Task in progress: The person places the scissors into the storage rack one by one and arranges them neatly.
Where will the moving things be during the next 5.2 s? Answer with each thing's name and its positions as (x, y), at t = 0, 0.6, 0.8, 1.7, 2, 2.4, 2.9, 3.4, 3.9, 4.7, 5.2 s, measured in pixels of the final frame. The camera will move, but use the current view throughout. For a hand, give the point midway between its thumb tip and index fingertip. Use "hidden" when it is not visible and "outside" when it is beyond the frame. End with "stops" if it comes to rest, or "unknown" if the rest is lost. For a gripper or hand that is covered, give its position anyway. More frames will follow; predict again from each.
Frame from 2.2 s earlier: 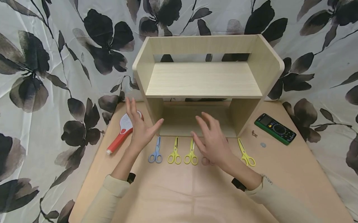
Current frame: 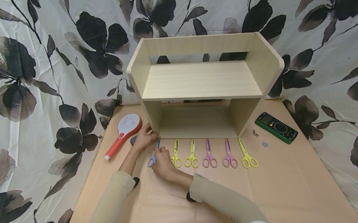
blue scissors: (154, 155) (156, 156) (155, 155) (163, 155) (161, 131) (159, 101) (153, 83) (150, 86) (149, 86) (151, 87) (153, 87)
right hand: (153, 159) (154, 162) (154, 162) (164, 163) (162, 142) (158, 110) (152, 87) (150, 90) (151, 92) (153, 94) (161, 108)

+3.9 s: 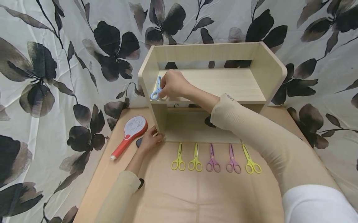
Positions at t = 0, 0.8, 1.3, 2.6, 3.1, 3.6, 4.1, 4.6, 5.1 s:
yellow scissors: (180, 159) (180, 159) (180, 159) (180, 159) (180, 158) (179, 158) (180, 158) (175, 156) (180, 117)
right hand: (160, 95) (162, 96) (169, 109) (179, 162) (179, 163) (178, 162) (180, 163) (178, 163) (181, 126)

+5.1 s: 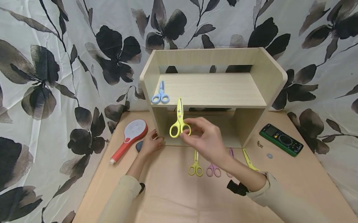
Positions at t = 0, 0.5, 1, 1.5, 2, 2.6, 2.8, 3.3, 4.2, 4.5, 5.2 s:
yellow scissors: (180, 121) (182, 91) (179, 91) stops
right hand: (181, 130) (182, 97) (178, 94) (177, 96) (177, 97) (180, 100) (180, 99) (183, 100) (191, 159) (191, 166) (192, 170)

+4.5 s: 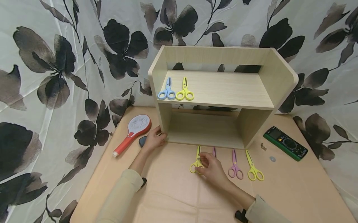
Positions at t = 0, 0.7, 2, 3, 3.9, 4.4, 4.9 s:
yellow scissors: (198, 162) (198, 162) (197, 161) (197, 163) (198, 142) (206, 104) (206, 89)
right hand: (196, 163) (197, 167) (196, 166) (197, 169) (199, 154) (206, 113) (207, 94)

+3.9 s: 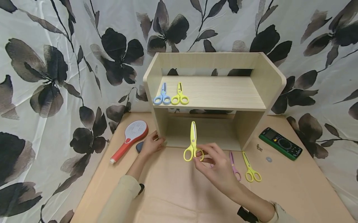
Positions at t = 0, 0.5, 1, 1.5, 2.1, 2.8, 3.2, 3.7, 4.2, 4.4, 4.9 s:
yellow scissors: (194, 144) (199, 107) (200, 93) (198, 94) stops
right hand: (194, 156) (199, 115) (200, 97) (198, 97) (197, 97) (202, 102) (202, 103) (203, 102) (212, 114) (215, 131) (215, 160)

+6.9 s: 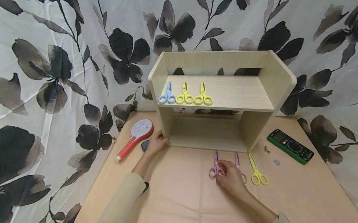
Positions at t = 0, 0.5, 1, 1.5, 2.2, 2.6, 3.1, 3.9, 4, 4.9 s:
pink-purple scissors: (216, 167) (216, 166) (216, 168) (213, 168) (217, 143) (224, 114) (225, 91) (221, 91) (221, 92) (218, 90)
right hand: (218, 170) (217, 171) (217, 174) (214, 175) (220, 153) (226, 123) (227, 97) (221, 95) stops

